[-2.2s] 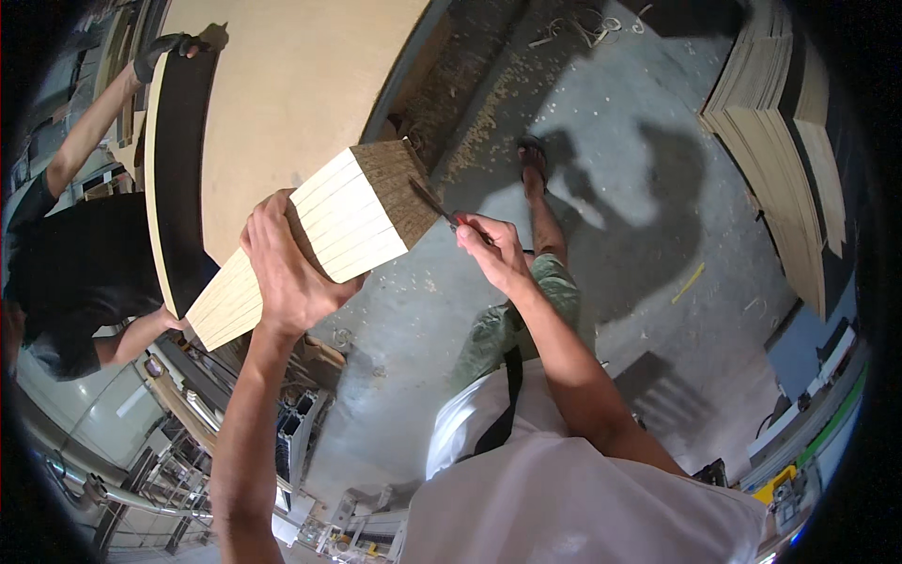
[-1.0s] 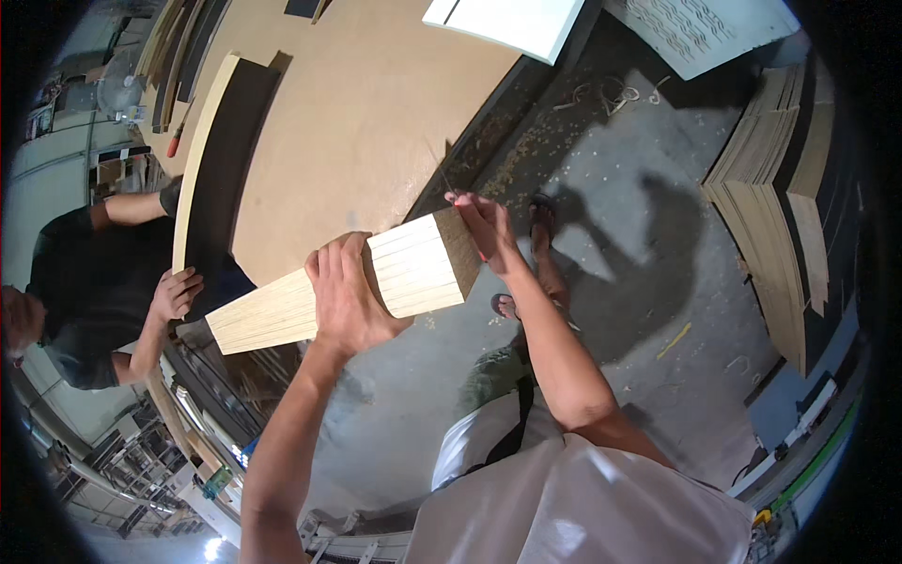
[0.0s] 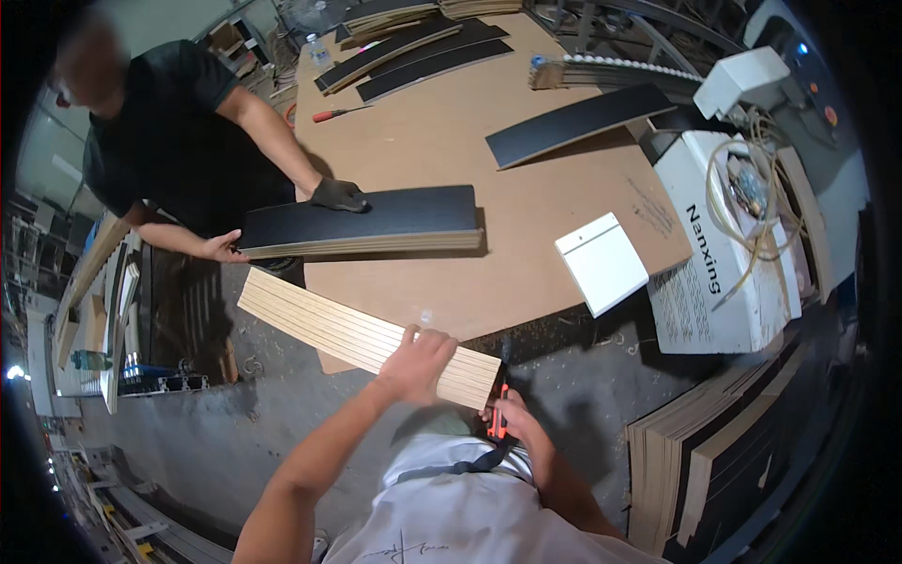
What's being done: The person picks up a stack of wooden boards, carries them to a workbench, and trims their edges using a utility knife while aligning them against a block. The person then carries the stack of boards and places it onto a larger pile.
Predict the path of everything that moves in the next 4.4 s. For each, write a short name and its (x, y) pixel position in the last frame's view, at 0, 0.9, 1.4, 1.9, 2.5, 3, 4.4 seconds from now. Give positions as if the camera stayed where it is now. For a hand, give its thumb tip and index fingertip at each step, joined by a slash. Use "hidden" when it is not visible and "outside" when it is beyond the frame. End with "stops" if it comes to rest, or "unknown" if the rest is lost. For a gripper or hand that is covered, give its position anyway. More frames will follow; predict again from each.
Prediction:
stack of black-faced wooden boards: (369, 340) (375, 334) (397, 349) (417, 341) (429, 374) (495, 453) outside
orange and black utility knife: (500, 396) (530, 259) (530, 259) (530, 259) (530, 259) hidden hidden
left hand: (445, 395)/(454, 342) (342, 297)/(340, 275) (314, 174)/(332, 174) (257, 166)/(270, 179) (272, 177)/(295, 207) (564, 298)/(559, 325) outside
right hand: (489, 399)/(485, 397) (539, 358)/(525, 352) (508, 350)/(492, 343) (504, 340)/(497, 337) (514, 377)/(508, 367) (536, 483)/(533, 469) outside

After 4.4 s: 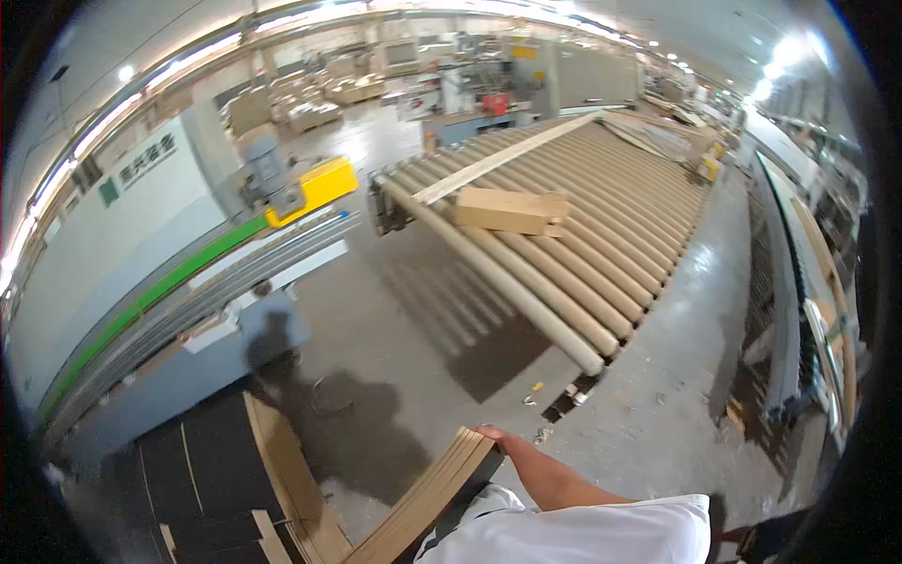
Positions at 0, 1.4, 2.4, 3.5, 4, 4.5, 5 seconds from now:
stack of black-faced wooden boards: (416, 515) (177, 488) (173, 507) (132, 522) (127, 520) (121, 517) (147, 535)
left hand: (308, 444)/(321, 440) outside/(384, 560) (336, 494)/(331, 496) (294, 544)/(285, 531) (296, 548)/(310, 550) (308, 555)/(314, 560) outside
right hand: (468, 432)/(462, 438) (227, 423)/(236, 428) (205, 502)/(213, 501) (201, 518)/(218, 517) (213, 523)/(206, 512) (234, 535)/(222, 534) (256, 486)/(254, 483)

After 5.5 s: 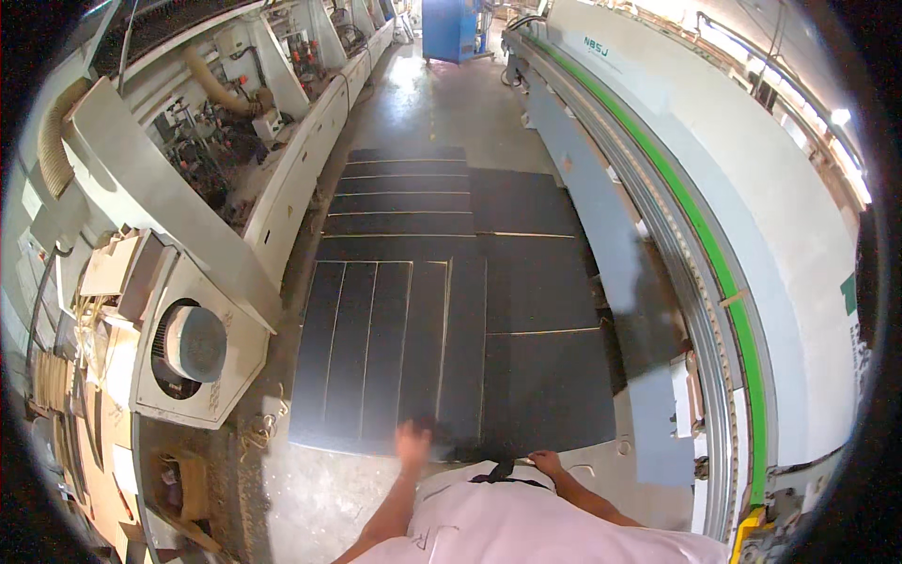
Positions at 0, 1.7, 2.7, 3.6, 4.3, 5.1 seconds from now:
left hand: (426, 434)/(408, 422) (428, 396)/(435, 395) (448, 516)/(434, 508) outside outside outside
right hand: (524, 460)/(528, 457) (528, 450)/(521, 442) (514, 427)/(518, 427) (419, 507)/(426, 504) (318, 501)/(325, 499) (254, 534)/(257, 530)

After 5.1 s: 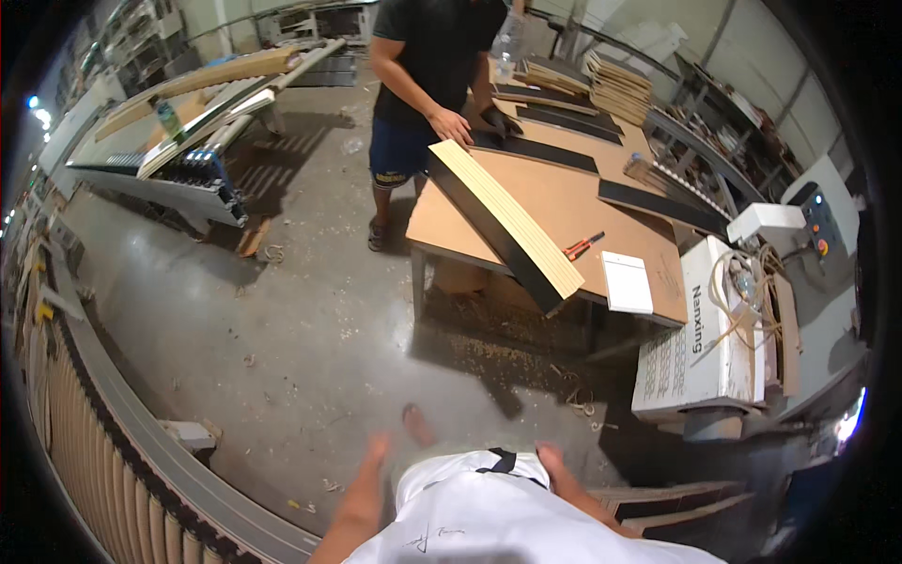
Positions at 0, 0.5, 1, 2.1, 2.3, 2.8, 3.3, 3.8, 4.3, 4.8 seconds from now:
orange and black utility knife: (584, 245) (584, 245) (584, 245) (605, 353) (628, 325) (630, 331) (638, 371) (635, 358) (634, 356) (639, 366)
white square block: (627, 282) (627, 282) (627, 282) (627, 282) (627, 282) (622, 299) (604, 338) stops
left hand: (390, 432)/(391, 434) (380, 409)/(380, 414) (428, 245)/(423, 248) (516, 267)/(535, 239) (513, 267)/(534, 238) (518, 269)/(539, 237) (521, 270)/(546, 238) (537, 293)/(563, 258) stops
right hand: (535, 448)/(534, 446) (533, 410)/(530, 411) (576, 262)/(580, 270) (579, 362)/(575, 363) (612, 328)/(607, 332) (611, 326)/(608, 336) (606, 378)/(609, 383) (605, 367)/(605, 368) (604, 367)/(604, 367) (612, 366)/(612, 369)

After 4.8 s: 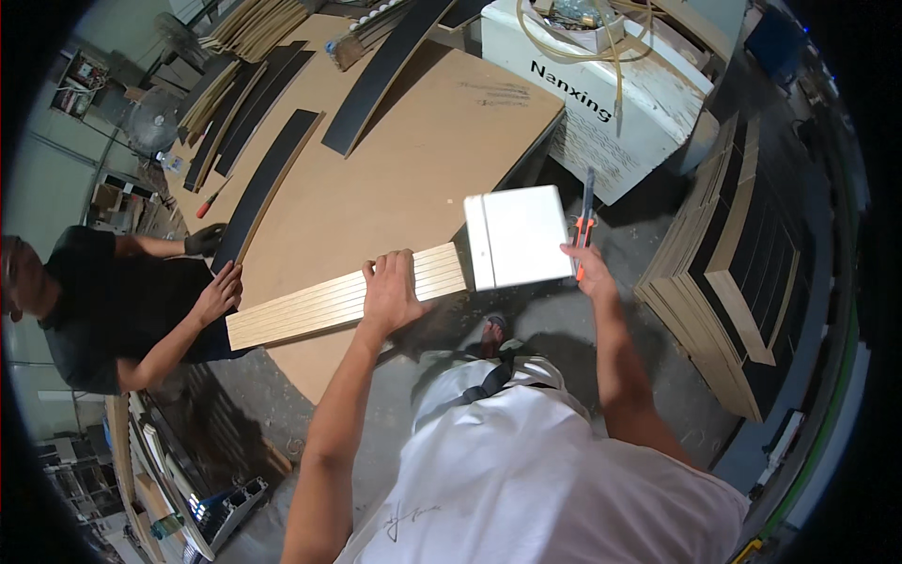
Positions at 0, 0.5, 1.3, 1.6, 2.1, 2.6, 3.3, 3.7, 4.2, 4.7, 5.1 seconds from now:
stack of black-faced wooden boards: (350, 298) (352, 297) (368, 313) (369, 309) (367, 311) stops
orange and black utility knife: (584, 228) (516, 209) (475, 258) (475, 260) (472, 346) (472, 340) (470, 280) (481, 300) (481, 322) (484, 303) (475, 304)
white square block: (519, 237) (476, 148) stops
left hand: (431, 302)/(408, 253) (425, 305)/(406, 257) (428, 320)/(412, 273) (427, 321)/(411, 273) (423, 324)/(407, 275) (420, 323)/(408, 276) (429, 324)/(413, 277) (428, 323)/(410, 277) (424, 324)/(411, 276) stops
right hand: (559, 245)/(561, 239) (502, 216)/(498, 223) (471, 258)/(454, 281) (474, 269)/(462, 284) (474, 356)/(471, 351) (474, 347)/(468, 342) (472, 281)/(463, 283) (470, 302)/(469, 311) (474, 339)/(474, 341) (478, 316)/(475, 312) (468, 322)/(465, 313)

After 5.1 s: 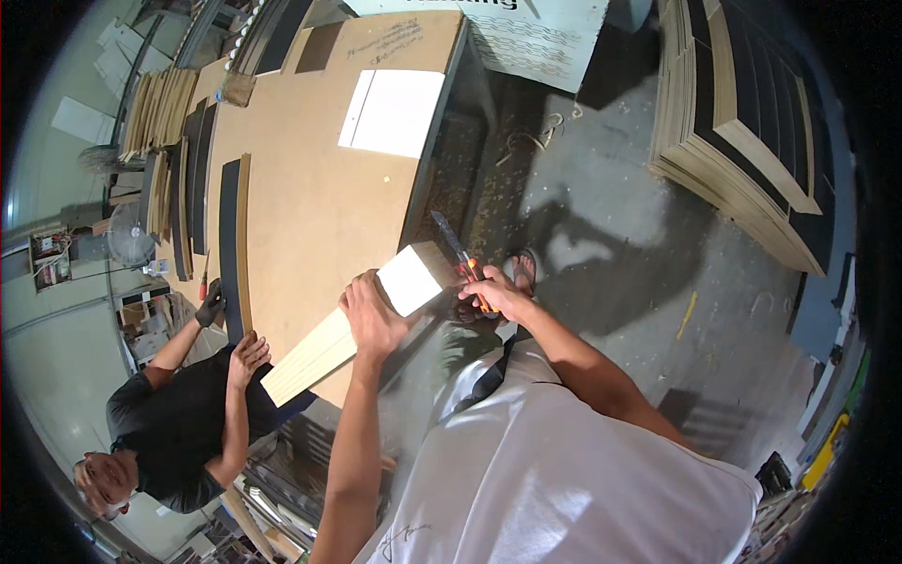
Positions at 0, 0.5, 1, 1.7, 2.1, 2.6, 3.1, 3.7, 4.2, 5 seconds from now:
stack of black-faced wooden boards: (359, 323) (351, 328) (331, 326) (309, 326) (307, 329) (319, 313) (345, 294) (346, 295) (339, 298) (331, 284)
orange and black utility knife: (467, 266) (490, 271) (580, 250) (577, 245) (531, 224) (521, 266) (482, 217) (442, 226) (404, 249) (400, 252)
left hand: (414, 309)/(374, 270) (420, 306)/(380, 274) (364, 246)/(323, 244) (334, 357)/(298, 348) (345, 357)/(322, 372) (344, 318)/(327, 344) (322, 314)/(299, 342) (368, 338)/(345, 352) (348, 316)/(340, 326) (375, 307)/(362, 314)
right hand: (465, 289)/(461, 280) (481, 282)/(484, 287) (570, 255)/(571, 259) (573, 253)/(577, 255) (519, 229)/(523, 232) (500, 269)/(508, 271) (474, 221)/(474, 220) (435, 247)/(449, 242) (404, 276)/(415, 263) (401, 264)/(396, 249)

